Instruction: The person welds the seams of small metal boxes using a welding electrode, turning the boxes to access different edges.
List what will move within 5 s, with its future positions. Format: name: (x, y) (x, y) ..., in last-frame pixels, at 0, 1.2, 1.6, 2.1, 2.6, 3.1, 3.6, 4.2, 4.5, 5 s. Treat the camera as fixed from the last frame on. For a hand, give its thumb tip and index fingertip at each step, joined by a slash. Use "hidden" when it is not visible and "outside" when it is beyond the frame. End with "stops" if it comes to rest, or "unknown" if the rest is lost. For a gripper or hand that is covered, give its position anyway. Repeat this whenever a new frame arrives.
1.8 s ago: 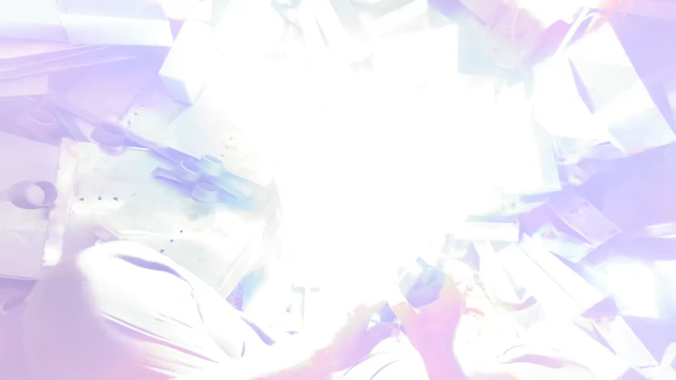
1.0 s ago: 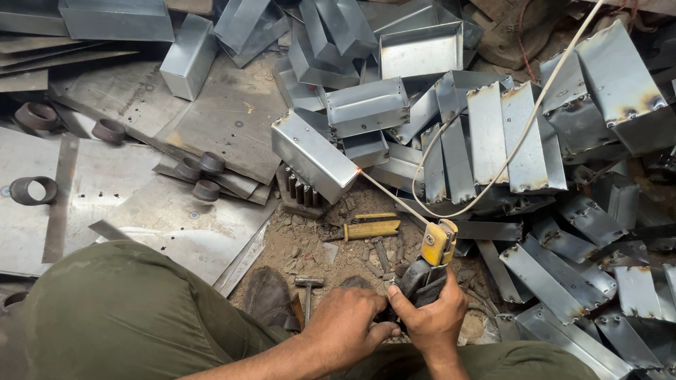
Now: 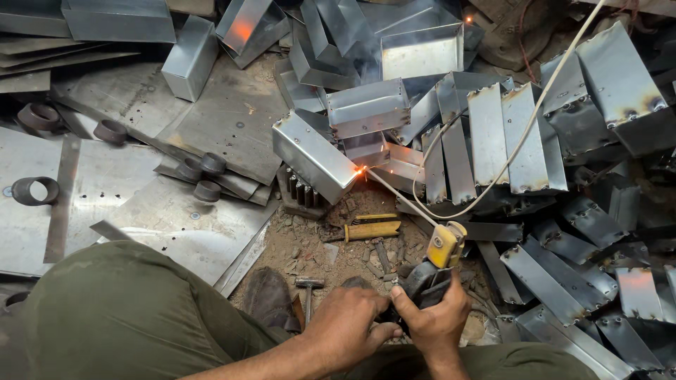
yellow and black electrode holder with rod: (434, 269) (436, 269) (435, 273) (432, 274) (431, 277) (432, 276) (427, 281) (425, 280) (441, 276) (441, 275)
left hand: (397, 337)/(378, 318) (397, 330)/(390, 313) (400, 344)/(379, 329) (399, 347)/(373, 331) (392, 345)/(375, 329) (393, 343)/(374, 333) (392, 351)/(372, 338) (391, 342)/(379, 338) (398, 343)/(381, 329) (398, 338)/(383, 325)
right hand: (397, 288)/(423, 275) (401, 288)/(421, 268) (396, 294)/(416, 281) (395, 296)/(416, 281) (397, 296)/(417, 279) (395, 299)/(419, 281) (392, 305)/(419, 289) (392, 305)/(412, 283) (403, 299)/(425, 278) (401, 298)/(424, 264)

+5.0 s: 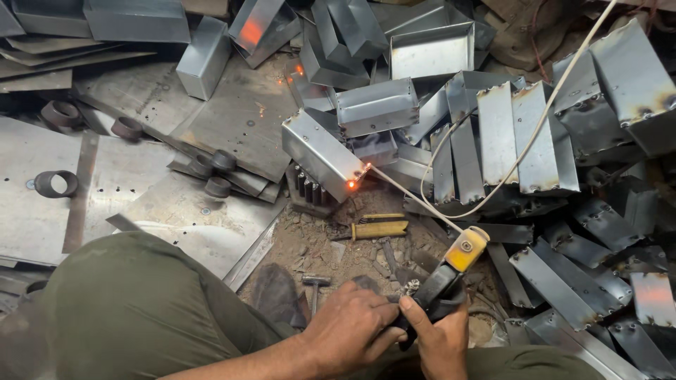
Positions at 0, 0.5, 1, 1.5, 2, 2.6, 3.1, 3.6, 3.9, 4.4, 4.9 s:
small welded sheet-metal box: (323, 154) (323, 154) (327, 165) (314, 142) (310, 162) (308, 146) (234, 118) (251, 161) (268, 159) (361, 183) (584, 239)
yellow and black electrode holder with rod: (444, 277) (461, 272) (475, 268) (470, 264) (472, 267) (466, 266) (436, 263) (441, 267) (433, 267) (400, 239) (350, 219)
left hand: (400, 339)/(385, 326) (328, 203)/(335, 200) (298, 153)/(318, 143) (307, 171)/(303, 114) (279, 172)/(290, 129) (276, 156)/(280, 129) (206, 133)/(209, 108) (217, 154)/(229, 145) (236, 161)/(249, 150) unknown
right hand: (403, 299)/(427, 266) (428, 281)/(446, 256) (441, 276)/(462, 252) (436, 276)/(460, 249) (437, 276)/(461, 251) (432, 276)/(456, 250) (429, 266)/(422, 263) (434, 265)/(427, 265) (429, 263)/(418, 266) (379, 239)/(384, 236) (328, 223)/(343, 216)

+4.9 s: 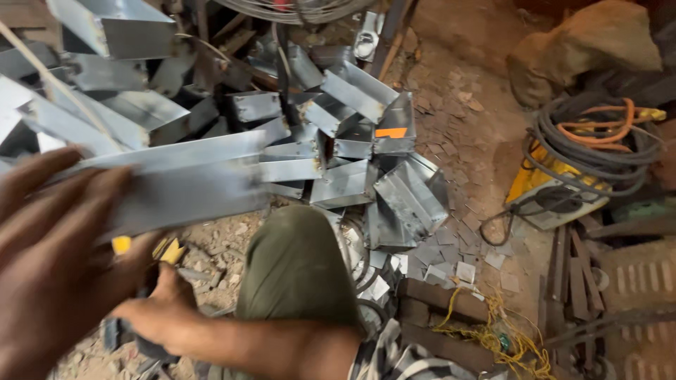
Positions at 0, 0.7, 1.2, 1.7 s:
small welded sheet-metal box: (169, 185) (475, 248) (500, 256) (500, 256)
yellow and black electrode holder with rod: (129, 280) (219, 261) (237, 252) (242, 267)
left hand: (149, 223)/(124, 171) (447, 255)/(458, 236) (469, 274)/(502, 261) (221, 241)/(222, 227)
right hand: (95, 306)/(125, 282) (165, 287)/(188, 263) (203, 279)/(224, 260) (238, 264)/(237, 252)

